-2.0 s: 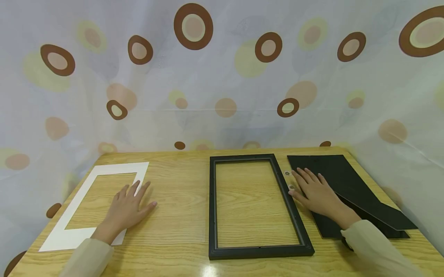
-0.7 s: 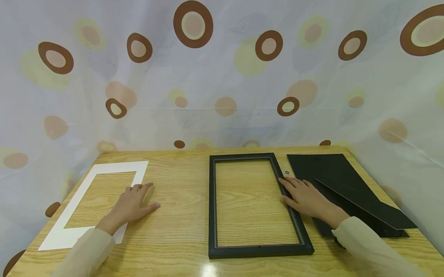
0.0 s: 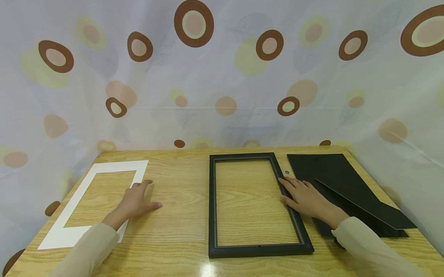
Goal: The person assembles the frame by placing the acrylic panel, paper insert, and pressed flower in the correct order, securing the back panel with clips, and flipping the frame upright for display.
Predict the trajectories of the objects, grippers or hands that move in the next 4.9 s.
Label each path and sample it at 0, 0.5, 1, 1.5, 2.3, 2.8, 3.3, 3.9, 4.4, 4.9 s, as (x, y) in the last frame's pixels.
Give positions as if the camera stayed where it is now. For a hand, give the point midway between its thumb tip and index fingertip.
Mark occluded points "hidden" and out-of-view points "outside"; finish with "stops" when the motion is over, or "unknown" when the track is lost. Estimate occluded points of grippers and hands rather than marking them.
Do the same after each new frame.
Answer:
clear acrylic panel: (171, 198) (171, 198) (171, 198) (171, 198) (171, 198) (171, 198) (171, 197) (170, 196) (168, 193) (166, 189)
left hand: (165, 191) (164, 191) (162, 191) (161, 191) (161, 191) (161, 190) (161, 190) (157, 187) (154, 182) (151, 177)

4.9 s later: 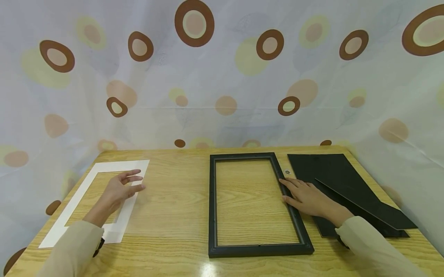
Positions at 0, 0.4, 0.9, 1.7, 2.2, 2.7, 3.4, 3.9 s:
clear acrylic panel: (166, 189) (165, 185) (173, 183) (203, 188) (221, 190) (238, 195) (247, 195) (250, 196)
left hand: (151, 177) (151, 172) (161, 169) (187, 176) (203, 178) (217, 181) (226, 180) (229, 180)

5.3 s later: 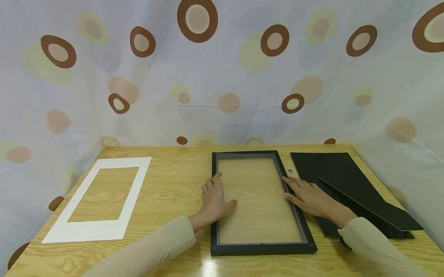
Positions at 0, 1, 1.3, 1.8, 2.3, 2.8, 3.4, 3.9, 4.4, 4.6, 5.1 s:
left hand: (234, 184) (234, 185) (220, 176) (189, 169) (155, 168) (127, 174) (105, 184) (100, 188) (96, 189) stops

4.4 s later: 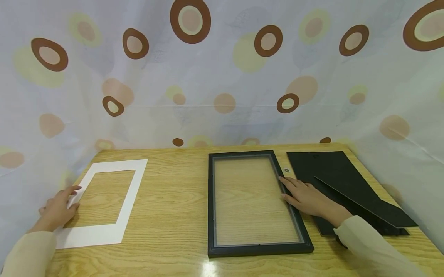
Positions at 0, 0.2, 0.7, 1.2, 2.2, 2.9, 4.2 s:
white paper mat insert: (97, 199) (97, 199) (99, 199) (99, 198) (101, 193) (114, 185) (181, 183)
left hand: (91, 193) (90, 193) (89, 193) (89, 191) (89, 184) (102, 178) (163, 172)

